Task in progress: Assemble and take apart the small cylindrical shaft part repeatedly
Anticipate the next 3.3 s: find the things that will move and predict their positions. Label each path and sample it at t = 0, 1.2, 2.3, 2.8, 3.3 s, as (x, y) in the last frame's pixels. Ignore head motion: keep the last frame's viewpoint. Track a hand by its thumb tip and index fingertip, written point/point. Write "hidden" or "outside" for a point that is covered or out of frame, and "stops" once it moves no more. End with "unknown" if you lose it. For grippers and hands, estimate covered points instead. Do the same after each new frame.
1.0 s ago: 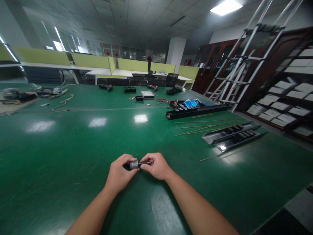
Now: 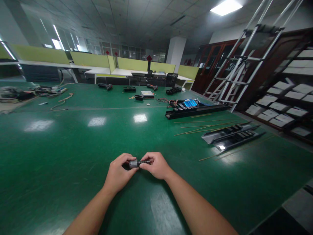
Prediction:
right hand: (141, 166)/(141, 164) (143, 163)/(143, 162) (145, 162)/(145, 160) stops

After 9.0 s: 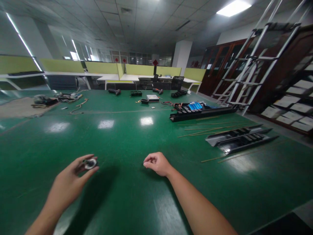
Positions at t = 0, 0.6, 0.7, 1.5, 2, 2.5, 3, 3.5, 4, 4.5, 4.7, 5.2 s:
small cylindrical metal shaft part: (89, 164) (136, 157) stops
left hand: (99, 168)/(94, 157) (138, 160)/(137, 154) (138, 160)/(137, 154) (138, 160)/(136, 154) (138, 160)/(137, 156) (138, 160)/(138, 155) stops
right hand: (144, 165)/(144, 164) (145, 162)/(144, 154) (145, 162)/(144, 154) (145, 162)/(144, 158) stops

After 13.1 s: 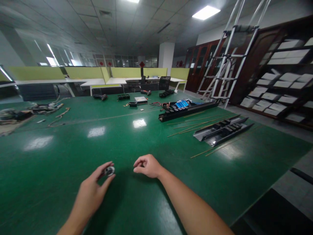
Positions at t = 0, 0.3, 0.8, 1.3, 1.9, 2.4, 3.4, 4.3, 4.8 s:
small cylindrical metal shaft part: (110, 171) (129, 170) (128, 171) (128, 170) (127, 169) (128, 168) (128, 170) stops
left hand: (112, 176)/(110, 164) (132, 172)/(132, 164) (131, 173)/(131, 167) (132, 174)/(128, 162) (131, 172)/(125, 160) (132, 172)/(129, 166) stops

